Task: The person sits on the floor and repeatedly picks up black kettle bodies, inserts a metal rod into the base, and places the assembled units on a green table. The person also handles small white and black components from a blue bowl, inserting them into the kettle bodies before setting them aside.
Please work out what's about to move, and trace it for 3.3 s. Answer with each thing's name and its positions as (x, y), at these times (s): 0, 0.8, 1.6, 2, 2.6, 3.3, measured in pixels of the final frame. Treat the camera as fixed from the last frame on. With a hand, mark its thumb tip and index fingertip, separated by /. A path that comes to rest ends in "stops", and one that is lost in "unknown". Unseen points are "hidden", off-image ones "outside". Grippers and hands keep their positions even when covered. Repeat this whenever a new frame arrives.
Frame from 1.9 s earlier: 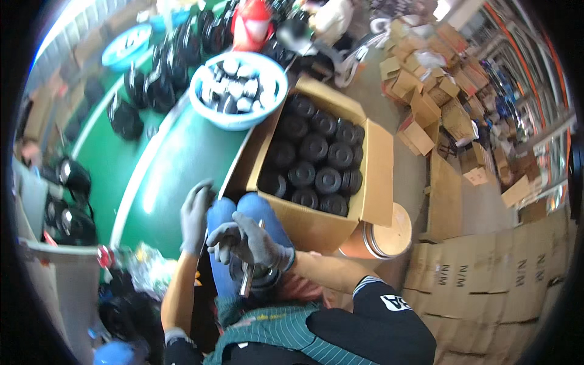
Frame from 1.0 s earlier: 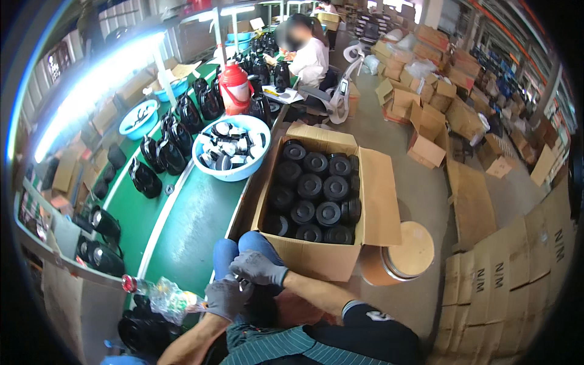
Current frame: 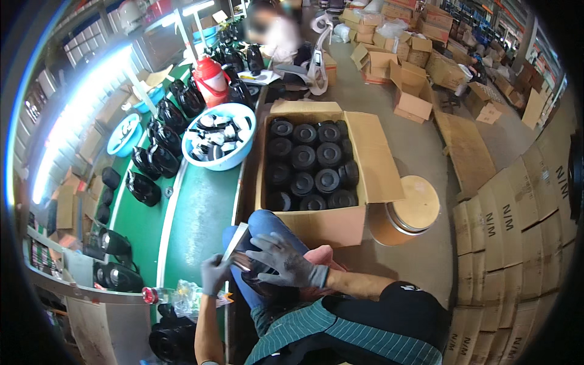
metal T-handle wrench: (234, 248) (199, 245) stops
black kettle body: (269, 281) (272, 272) (262, 222) (259, 234) (160, 237) (150, 197)
left hand: (230, 255)/(228, 260) (206, 256)/(192, 250) (250, 263)/(250, 253) (260, 272)/(261, 265) (169, 251)/(151, 248) (154, 196)/(144, 192)
right hand: (260, 274)/(253, 246) (276, 284)/(267, 252) (268, 251)/(276, 204) (259, 263)/(258, 215) (267, 216)/(253, 229) (265, 221)/(249, 237)

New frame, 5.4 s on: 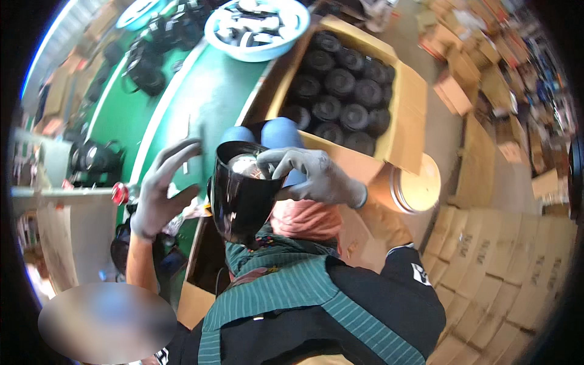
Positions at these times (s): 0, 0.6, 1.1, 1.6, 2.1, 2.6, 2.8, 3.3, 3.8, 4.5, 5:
black kettle body: (245, 192) (232, 188) (209, 210) (236, 198) (247, 198) (243, 191) (240, 186) (244, 187) (247, 178) (247, 180) (243, 180)
round black base cap: (359, 143) (359, 143) (358, 147) (349, 128) (277, 182) (273, 187) (271, 186) (273, 194) (292, 170) (285, 164) (267, 165)
left hand: (194, 187)/(199, 148) (214, 174)/(212, 158) (219, 197)/(222, 188) (225, 205)/(229, 194) (215, 208)/(221, 192) (220, 190)/(225, 176) (221, 191)/(227, 178) (227, 195)/(231, 184) (218, 183)/(217, 172) (218, 184)/(218, 173) (213, 187)/(216, 176)
right hand: (282, 198)/(280, 178) (297, 190)/(297, 170) (349, 148)/(376, 139) (341, 139)/(354, 111) (280, 224)/(269, 145) (282, 217)/(261, 151) (284, 221)/(261, 148) (287, 222)/(261, 162) (289, 163)/(282, 127) (293, 177)/(278, 129) (285, 204)/(268, 135)

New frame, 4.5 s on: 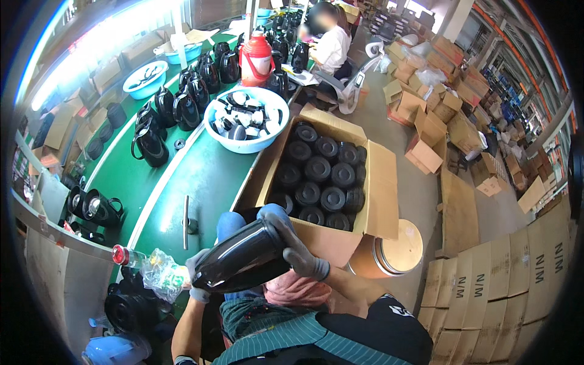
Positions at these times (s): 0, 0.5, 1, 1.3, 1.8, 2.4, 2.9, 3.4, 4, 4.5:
metal T-handle wrench: (187, 224) (187, 224) (187, 224) (187, 224) (187, 224) (247, 249) (246, 240) (250, 262) (255, 262) (257, 272)
black kettle body: (241, 257) (237, 257) (235, 258) (238, 256) (267, 266) (258, 285) stops
round black base cap: (277, 239) (263, 239) (252, 243) (269, 232) (258, 245) (249, 263) (251, 267) (253, 272) (253, 275) (241, 267)
left hand: (214, 260)/(214, 251) (210, 263)/(212, 254) (218, 266)/(221, 257) (211, 264)/(208, 251) (235, 288)/(240, 269) (235, 254)/(238, 236) (282, 271)/(263, 236) (224, 224)/(244, 231) (299, 222)/(301, 242) (214, 212)/(212, 199)
right hand: (284, 249)/(270, 213) (280, 270)/(263, 217) (272, 281)/(249, 220) (281, 241)/(268, 214) (271, 252)/(262, 228) (278, 237)/(269, 222) (234, 213)/(218, 220) (286, 271)/(296, 274) (253, 320)/(251, 311) (246, 203)/(214, 222)

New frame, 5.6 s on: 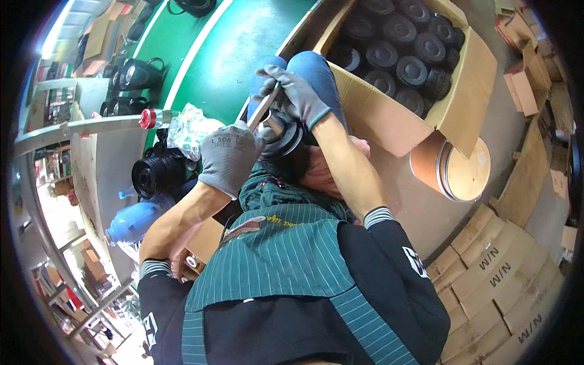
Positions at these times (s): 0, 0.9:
left hand: (265, 138)/(239, 138) (285, 137)/(251, 125)
right hand: (271, 66)/(258, 73) (297, 77)/(282, 79)

